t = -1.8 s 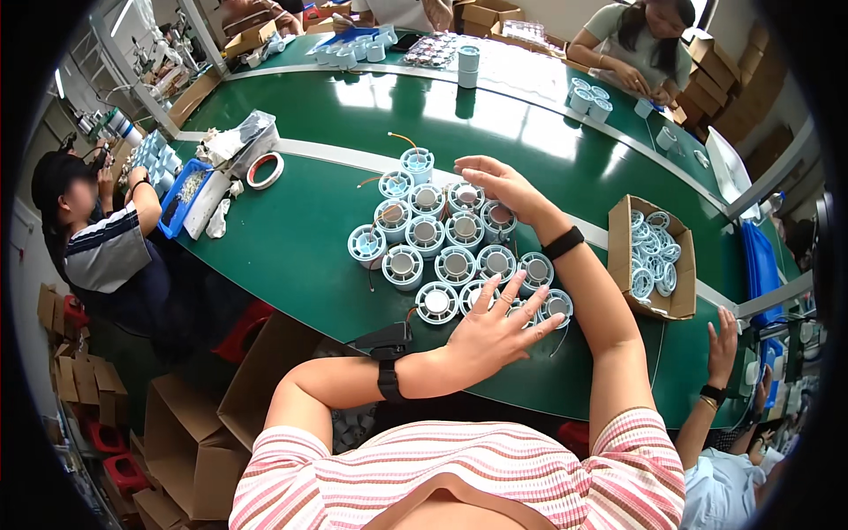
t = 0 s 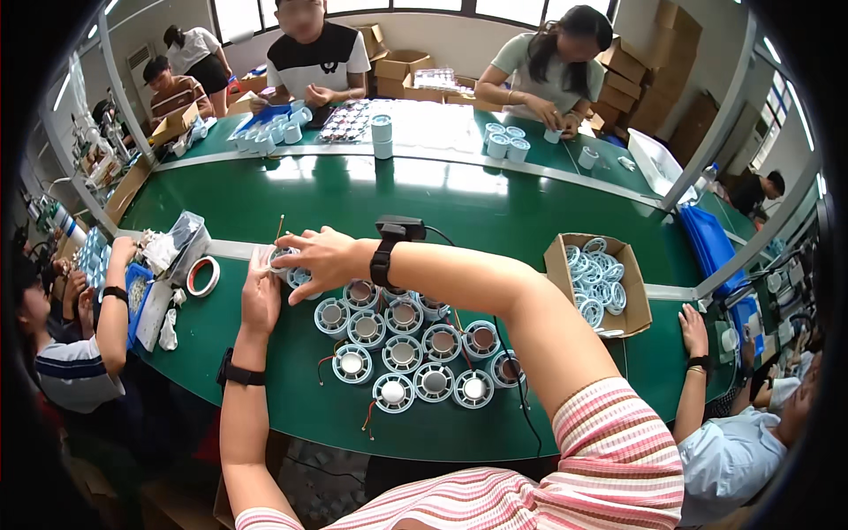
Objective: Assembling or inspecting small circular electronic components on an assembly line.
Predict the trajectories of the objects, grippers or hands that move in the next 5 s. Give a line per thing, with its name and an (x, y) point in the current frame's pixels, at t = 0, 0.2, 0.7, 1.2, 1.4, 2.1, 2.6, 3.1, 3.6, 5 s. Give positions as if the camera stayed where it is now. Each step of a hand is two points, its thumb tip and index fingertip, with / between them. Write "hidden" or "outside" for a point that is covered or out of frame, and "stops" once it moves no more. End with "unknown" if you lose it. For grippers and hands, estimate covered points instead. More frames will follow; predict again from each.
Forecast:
bunch of light blue cylindrical housings: (292, 269) (283, 273) (277, 270) (398, 159) (520, 115) (537, 153) stops
cardboard box of light blue rings: (596, 284) (596, 284) (596, 284) (596, 284) (596, 284) (596, 284) (596, 284) (583, 283) (549, 291) (552, 308)
light blue motor housing with wires: (506, 370) (506, 370) (506, 370) (506, 370) (506, 370) (506, 370) (506, 370) (506, 370) (507, 358) (525, 410)
left hand: (263, 269)/(262, 239) (248, 255)/(267, 242) (229, 255)/(249, 256) (236, 259)/(257, 260) (237, 262)/(257, 262) (238, 269)/(256, 268) (239, 255)/(251, 256) (368, 315)/(372, 295) (502, 377)/(525, 356) (526, 437)/(539, 393)
right hand: (300, 309)/(265, 262) (300, 313)/(263, 263) (290, 308)/(266, 269) (384, 184)/(399, 147) (501, 124)/(528, 105) (529, 152)/(537, 125) (613, 264)/(626, 232) (619, 294)/(622, 259) (590, 304)/(595, 264) (592, 374)/(586, 358)

